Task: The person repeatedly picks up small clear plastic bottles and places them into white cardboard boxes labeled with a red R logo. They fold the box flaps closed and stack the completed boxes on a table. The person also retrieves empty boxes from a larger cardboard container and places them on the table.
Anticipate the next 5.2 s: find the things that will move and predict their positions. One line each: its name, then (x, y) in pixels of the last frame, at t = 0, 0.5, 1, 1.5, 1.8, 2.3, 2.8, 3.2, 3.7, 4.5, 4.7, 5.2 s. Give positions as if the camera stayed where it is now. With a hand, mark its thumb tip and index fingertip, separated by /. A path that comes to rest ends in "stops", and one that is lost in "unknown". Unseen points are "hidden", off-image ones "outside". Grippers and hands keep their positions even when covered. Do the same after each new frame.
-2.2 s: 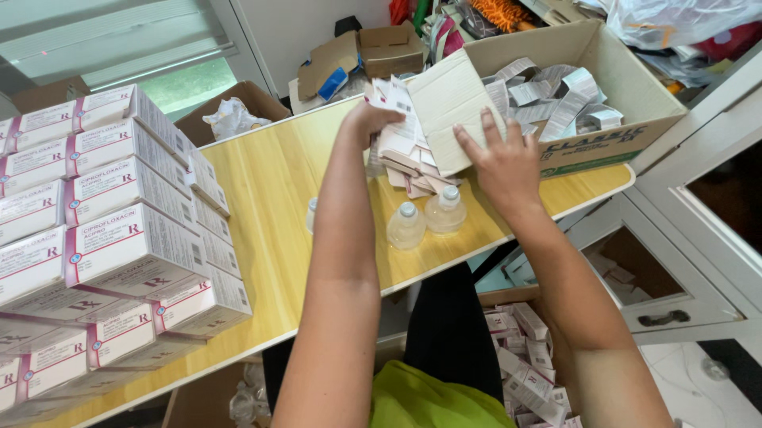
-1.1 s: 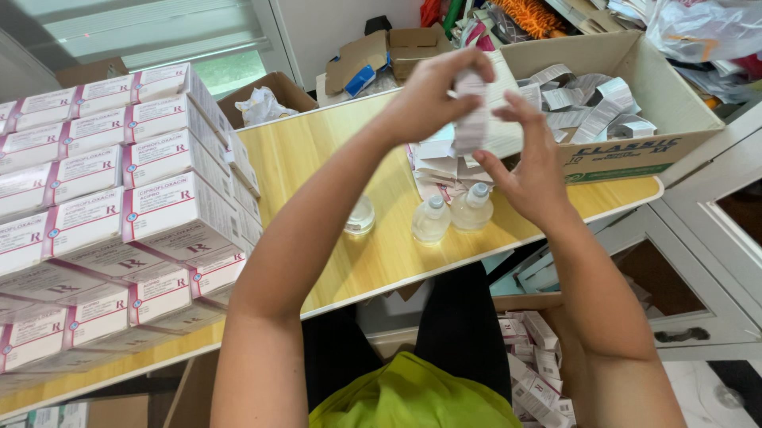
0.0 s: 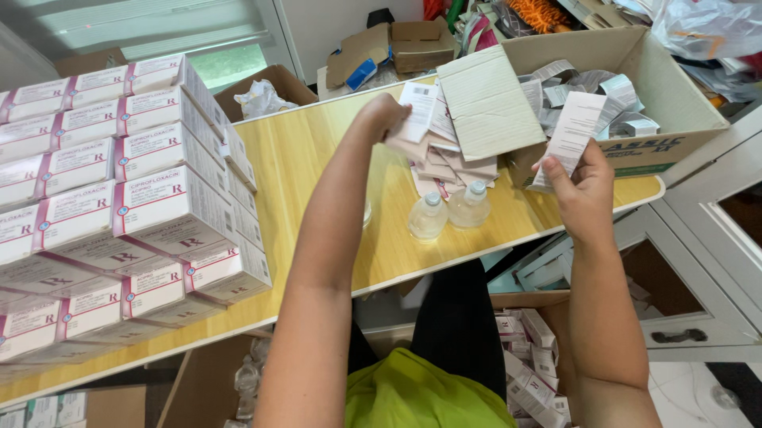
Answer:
white and pink Rx carton: (414, 117) (331, 45) (331, 70) (344, 91) (356, 99) (333, 107) (315, 121) (312, 137) (315, 136) (282, 136) (299, 133) (298, 158)
folded paper leaflet: (569, 137) (454, 115) (415, 165) (432, 159) (397, 193) (397, 193) (397, 193) (397, 193) (397, 193) (397, 193) (397, 193) (422, 180)
left hand: (411, 109)/(398, 122) (301, 37)/(293, 45) (293, 97)/(298, 87) (307, 119)/(304, 105) (316, 123)/(310, 107) (362, 163)/(295, 100) (370, 165)/(319, 125) (379, 163)/(296, 117) (370, 160)/(296, 116) (308, 162)/(319, 146) (308, 161)/(328, 135) (331, 190)/(318, 162)
right hand: (547, 157)/(551, 145) (460, 139)/(469, 125) (439, 173)/(436, 162) (445, 182)/(449, 161) (394, 139)/(411, 71) (378, 127)/(390, 71) (400, 167)/(425, 106) (356, 162)/(366, 143) (359, 168)/(348, 153) (481, 179)/(477, 167) (443, 181)/(446, 171) (455, 144)/(444, 119)

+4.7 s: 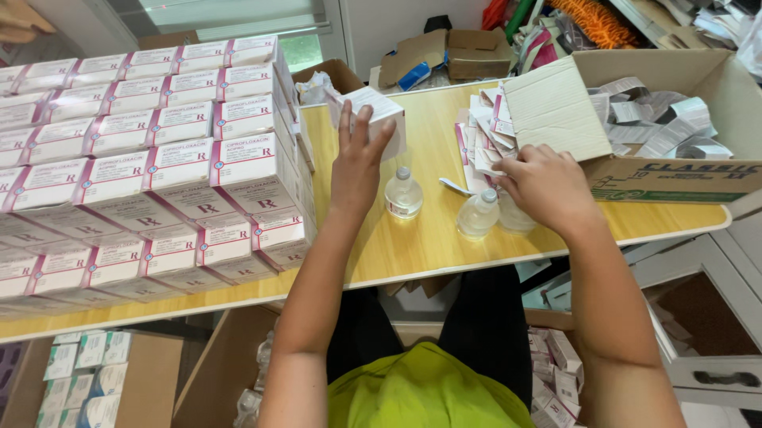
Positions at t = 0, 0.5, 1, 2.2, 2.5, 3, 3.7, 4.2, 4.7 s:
white and pink Rx carton: (371, 119) (363, 144) (361, 151) (353, 157) stops
small clear plastic bottle: (404, 194) (404, 194) (404, 194) (408, 203) (412, 223) (418, 213) (411, 224) (416, 225) (417, 221)
folded paper leaflet: (455, 187) (482, 176) (454, 117) (420, 183) (441, 222) (442, 218) (433, 207) (433, 234) (423, 238)
left hand: (370, 149)/(393, 126) (385, 180)/(377, 151) (379, 177)/(344, 126) (421, 219)/(403, 181) (419, 243)/(414, 197) (429, 228)/(400, 191) (424, 243)/(404, 191) (430, 240)/(415, 202) (428, 237)/(404, 187)
right hand: (499, 181)/(503, 172) (519, 145)/(511, 119) (496, 144)/(492, 116) (441, 225)/(431, 197) (452, 230)/(441, 215) (429, 242)/(445, 207) (422, 244)/(434, 205) (422, 250)/(440, 208) (410, 258)/(437, 206)

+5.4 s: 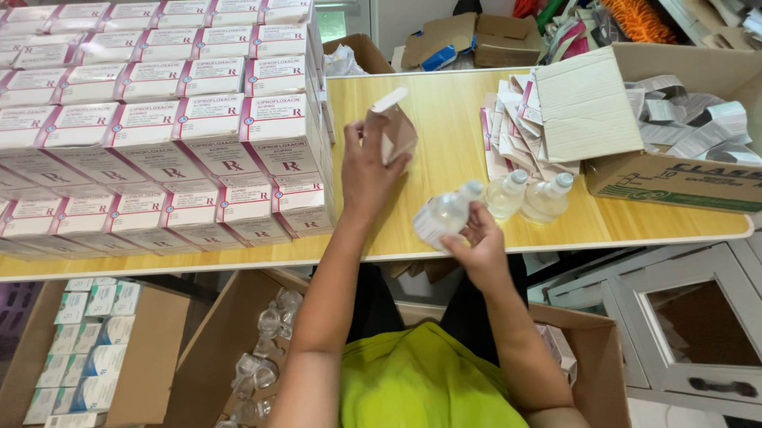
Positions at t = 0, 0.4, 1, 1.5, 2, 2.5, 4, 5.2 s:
white and pink Rx carton: (391, 128) (417, 164) (421, 177) (417, 171) (412, 159) (421, 170) (439, 191) (434, 181)
small clear plastic bottle: (446, 214) (460, 149) (428, 186) (426, 177) (419, 158) (433, 177) hidden hidden
folded paper leaflet: (427, 226) (434, 161) hidden hidden hidden hidden hidden hidden
left hand: (405, 156)/(384, 118) (429, 183)/(406, 158) (422, 206)/(408, 165) (432, 195)/(400, 160) (428, 183)/(389, 152) (420, 203)/(405, 153) (436, 219)/(425, 172) (438, 213)/(429, 171)
right hand: (442, 235)/(459, 195) (444, 179)/(471, 135) (436, 201)/(436, 165) (429, 199)/(427, 149) (419, 187)/(424, 137) (432, 198)/(433, 160) (441, 213)/(434, 198) (451, 178)/(464, 150)

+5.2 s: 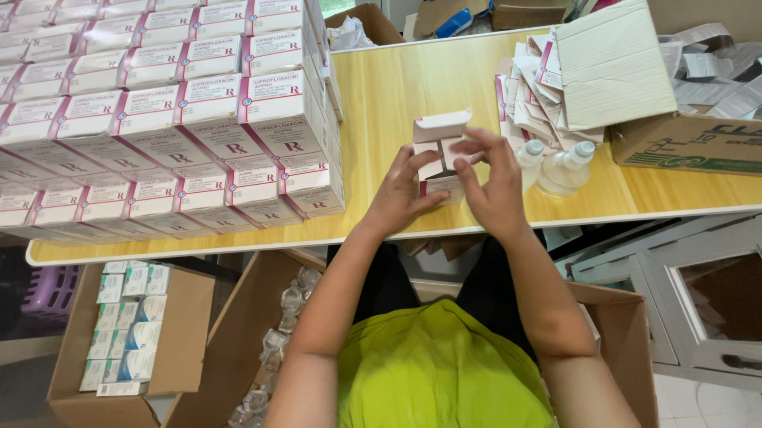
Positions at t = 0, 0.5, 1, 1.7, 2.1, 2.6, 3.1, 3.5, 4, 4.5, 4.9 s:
white and pink Rx carton: (441, 163) (437, 167) (440, 163) (352, 56) (358, 60) stops
small clear plastic bottle: (526, 164) (526, 164) (526, 164) (526, 164) (526, 164) (526, 164) (526, 164) (531, 167) (443, 177) stops
folded paper leaflet: hidden hidden hidden hidden hidden hidden hidden outside (458, 163) (463, 180) (448, 156)
left hand: (447, 196)/(436, 154) (446, 191)/(416, 150) (445, 185)/(430, 161) (423, 176)/(403, 153) (421, 171)/(401, 145) (515, 160)/(513, 140) (501, 145)/(497, 128) (535, 197)/(530, 138) (464, 198)/(430, 155) (455, 199)/(424, 151) (455, 202)/(429, 153)
right hand: (458, 159)/(471, 129) (454, 163)/(454, 156) (449, 184)/(449, 163) (361, 75)/(358, 48) (406, 94)/(410, 58) (631, 109)/(627, 88) (674, 94)/(671, 74) outside (489, 190)/(496, 190) (491, 197)/(487, 194) (476, 210)/(469, 209)

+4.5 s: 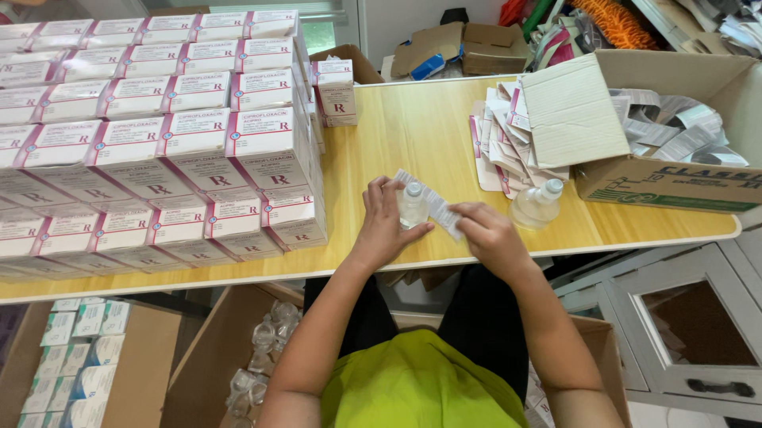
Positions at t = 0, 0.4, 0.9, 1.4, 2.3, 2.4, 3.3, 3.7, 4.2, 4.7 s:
white and pink Rx carton: hidden hidden hidden hidden hidden hidden (472, 79) (424, 101) (415, 180) (408, 122)
small clear plastic bottle: (412, 204) (416, 207) (425, 208) (425, 203) (448, 210) (447, 210) stops
folded paper leaflet: (438, 209) (424, 186) (447, 221) (444, 215) (439, 228) (436, 227) (429, 221) (434, 224) (425, 222) (416, 221)
left hand: (430, 227)/(401, 181) (431, 230)/(406, 183) (429, 225)/(415, 184) (438, 221)/(412, 188) (449, 197)/(423, 158) (473, 150)/(455, 130) (439, 86)/(433, 93) (381, 127)/(384, 131) (362, 193)/(362, 196) (436, 178)/(344, 78)
right hand: (464, 226)/(461, 223) (451, 238)/(444, 237) (429, 238)/(443, 201) (435, 229)/(443, 194) (435, 231)/(463, 187) (438, 231)/(465, 188) (437, 229)/(466, 184) (432, 231)/(468, 183) (443, 218)/(447, 196) (380, 152)/(377, 108)

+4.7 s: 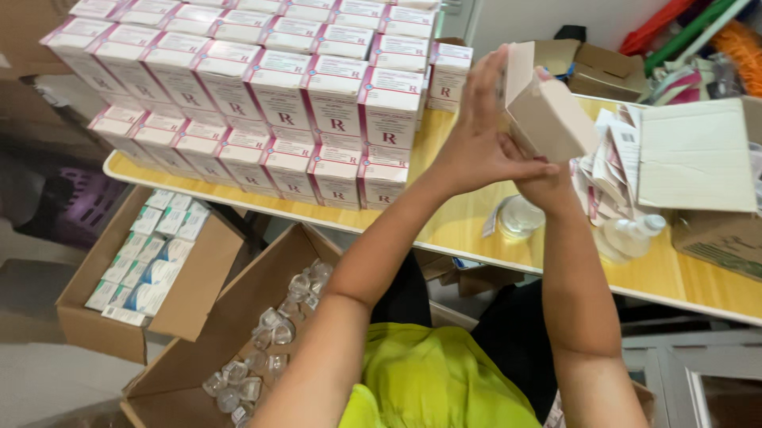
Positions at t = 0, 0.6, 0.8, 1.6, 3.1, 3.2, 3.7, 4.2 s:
white and pink Rx carton: (545, 109) (519, 72) (518, 86) (526, 84) (534, 104) (539, 101) (526, 98) (527, 102)
left hand: (553, 172)/(503, 51) (547, 109)/(486, 55) (539, 120)/(487, 68) (540, 112)/(498, 66) (539, 133)/(517, 76) (541, 132)/(518, 73) (533, 131)/(507, 81) (541, 131)/(500, 84)
right hand: (500, 135)/(518, 89) (517, 116)/(570, 45) (515, 120)/(534, 67) (506, 114)/(521, 80) (540, 101)/(551, 78) (544, 102)/(552, 70) (542, 102)/(544, 91) (538, 106)/(545, 70)

